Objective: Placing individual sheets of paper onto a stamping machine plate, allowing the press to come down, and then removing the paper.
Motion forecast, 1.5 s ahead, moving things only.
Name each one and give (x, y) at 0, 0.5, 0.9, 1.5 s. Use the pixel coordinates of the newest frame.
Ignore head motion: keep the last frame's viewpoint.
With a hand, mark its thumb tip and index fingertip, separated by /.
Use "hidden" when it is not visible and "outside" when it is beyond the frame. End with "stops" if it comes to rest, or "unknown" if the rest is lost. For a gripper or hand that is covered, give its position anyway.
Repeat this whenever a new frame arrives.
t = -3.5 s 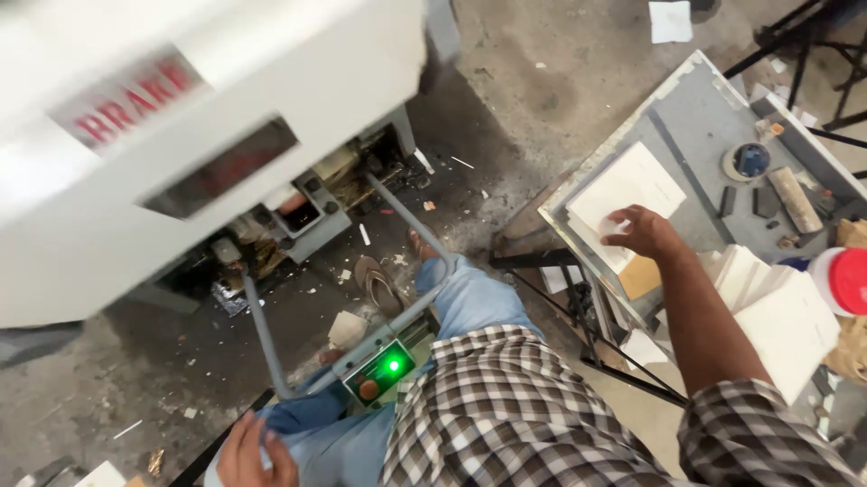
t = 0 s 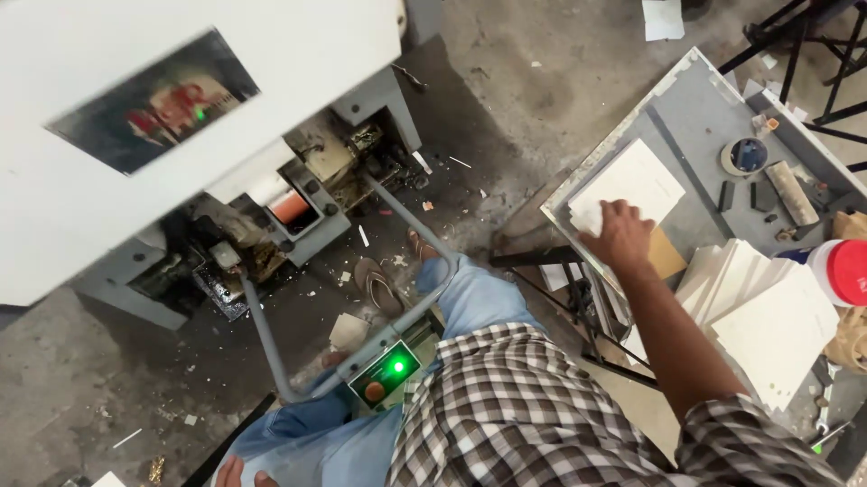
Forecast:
cream paper sheet: (627, 193) (630, 197) (637, 199) (669, 167)
left hand: (254, 463)/(233, 457) (265, 465)/(246, 459) (274, 449)/(257, 436) (343, 259)/(303, 229)
right hand: (578, 233)/(596, 201) (606, 243)/(618, 220) (609, 245)/(617, 222) (672, 201)/(673, 214)

